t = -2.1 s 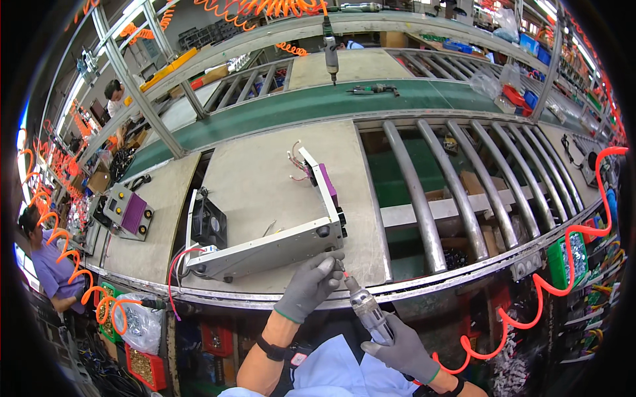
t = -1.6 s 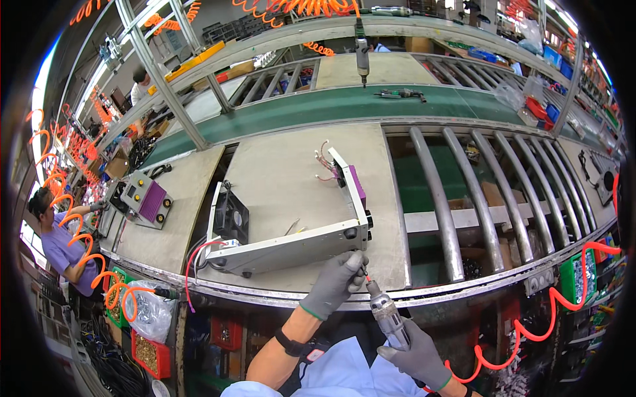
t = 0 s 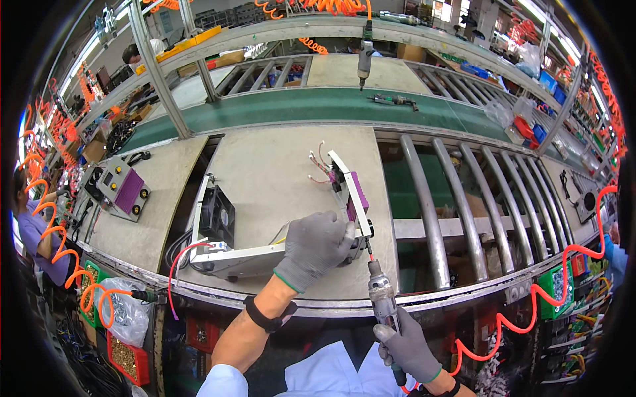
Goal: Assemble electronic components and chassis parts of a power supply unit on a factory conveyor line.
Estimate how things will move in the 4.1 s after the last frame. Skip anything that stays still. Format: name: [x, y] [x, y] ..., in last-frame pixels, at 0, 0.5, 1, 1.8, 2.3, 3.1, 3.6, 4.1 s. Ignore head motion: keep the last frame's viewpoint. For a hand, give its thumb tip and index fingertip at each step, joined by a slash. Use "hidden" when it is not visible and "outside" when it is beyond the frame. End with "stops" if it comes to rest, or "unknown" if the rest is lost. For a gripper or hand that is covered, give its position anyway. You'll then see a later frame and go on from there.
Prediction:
power supply chassis with fan and purple panel: [278, 250] [280, 251] [286, 245] [286, 245] [286, 245] [286, 245] [282, 252] [297, 272]
silver pneumatic screwdriver: [384, 301] [385, 302] [389, 315] [365, 289] [368, 297] [384, 320] [385, 309] [382, 337]
left hand: [350, 226]/[335, 236] [353, 228]/[339, 238] [351, 262]/[354, 269] [345, 278]/[350, 270] [352, 267]/[354, 277] [363, 288]/[363, 283] [363, 239]/[340, 242] [379, 269]/[356, 272]
right hand: [376, 328]/[383, 326] [377, 327]/[385, 325] [384, 342]/[389, 312] [380, 345]/[381, 318] [380, 345]/[383, 330] [383, 340]/[383, 333] [379, 328]/[382, 325] [371, 355]/[378, 351]

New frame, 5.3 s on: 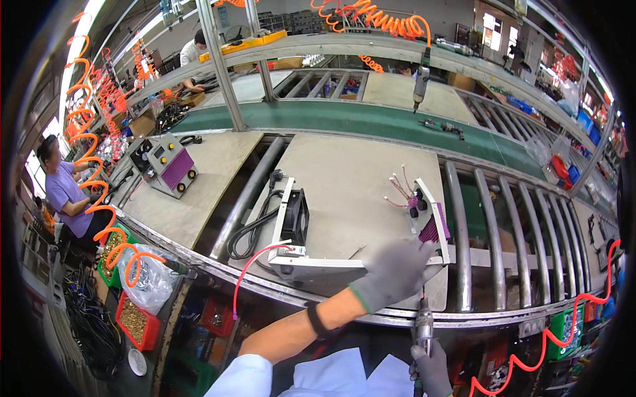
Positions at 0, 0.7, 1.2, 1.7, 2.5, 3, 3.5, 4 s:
power supply chassis with fan and purple panel: [356, 264] [364, 225] [365, 257] [357, 251] stops
silver pneumatic screwdriver: [424, 332] [443, 377] hidden hidden [588, 313] [576, 312] [580, 316] [583, 313]
left hand: [433, 268]/[420, 257] [348, 232]/[336, 222] [339, 291]/[331, 281] [294, 338]/[293, 334] [365, 344]/[369, 340] [350, 344]/[352, 340] [368, 344]/[372, 339] [381, 345]/[385, 342]
right hand: [415, 348]/[418, 348] [447, 396]/[452, 376] [516, 336]/[529, 341] [514, 337]/[524, 337] [582, 316]/[588, 312] [568, 316]/[575, 312] [577, 317]/[585, 312] [585, 310]/[590, 307]

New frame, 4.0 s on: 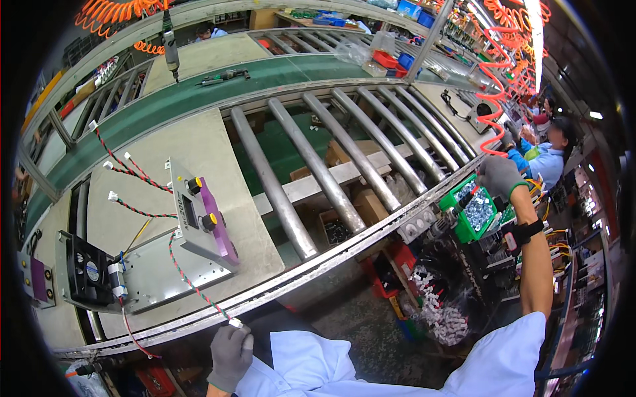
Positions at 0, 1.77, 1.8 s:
right hand: [479, 184]/[485, 178] [179, 342]/[163, 342] [179, 342]/[164, 342]

